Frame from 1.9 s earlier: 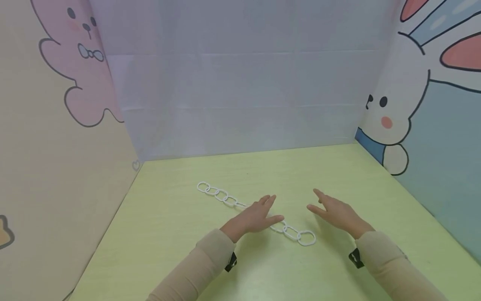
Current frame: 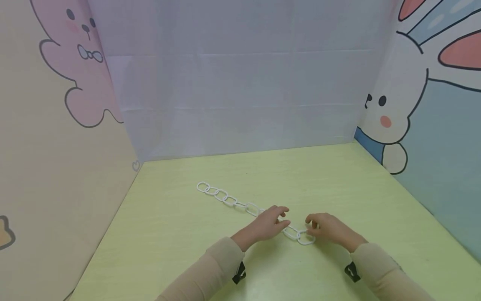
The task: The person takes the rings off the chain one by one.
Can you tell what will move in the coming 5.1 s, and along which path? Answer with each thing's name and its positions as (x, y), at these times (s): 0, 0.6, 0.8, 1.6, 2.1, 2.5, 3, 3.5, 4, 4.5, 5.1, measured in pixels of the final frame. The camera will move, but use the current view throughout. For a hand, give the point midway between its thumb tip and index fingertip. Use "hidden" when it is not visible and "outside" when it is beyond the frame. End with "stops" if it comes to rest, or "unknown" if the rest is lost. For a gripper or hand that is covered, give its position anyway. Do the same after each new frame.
white plastic ring chain: (250, 209) (250, 209) (250, 209) (249, 208) (249, 208) (249, 209) (246, 209) (244, 208) (244, 207) (242, 207) (239, 207)
white plastic ring: (306, 237) (305, 238) (305, 240) (295, 226) (293, 218) (291, 216) (288, 212) (289, 211) (288, 214) (285, 214) (282, 214)
white plastic ring: (292, 233) (292, 233) (292, 233) (289, 230) (283, 223) (282, 221) (280, 218) (277, 216) (277, 214) (275, 212) (272, 211)
left hand: (289, 216) (288, 216) (288, 216) (286, 219) (286, 218) (284, 217) (278, 216) (276, 212) (275, 209) (274, 206) (271, 205)
right hand: (305, 230) (306, 235) (306, 236) (301, 225) (298, 218) (296, 215) (294, 211) (292, 209) (290, 209) (286, 210) (282, 209)

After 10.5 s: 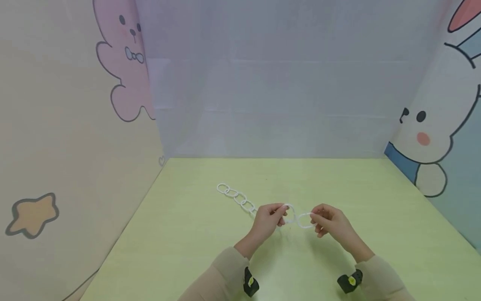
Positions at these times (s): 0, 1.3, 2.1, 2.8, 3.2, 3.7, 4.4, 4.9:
white plastic ring: (305, 221) (320, 225) (323, 229) (326, 232) (326, 234) (327, 235) (330, 237) (330, 237)
right hand: (309, 216) (322, 219) (324, 224) (327, 228) (328, 230) (329, 232) (332, 234) (332, 226)

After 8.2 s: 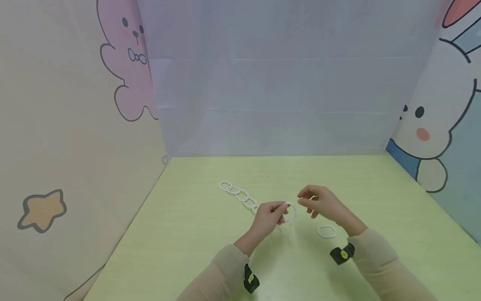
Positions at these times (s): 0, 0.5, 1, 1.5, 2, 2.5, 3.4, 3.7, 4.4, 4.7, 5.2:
white plastic ring: (289, 212) (290, 213) (292, 215) (292, 214) (293, 206) (294, 204) (297, 201) (296, 202) stops
right hand: (297, 200) (291, 204) (289, 206) (289, 205) (293, 198) (294, 196) (299, 193) (297, 195) (295, 196) stops

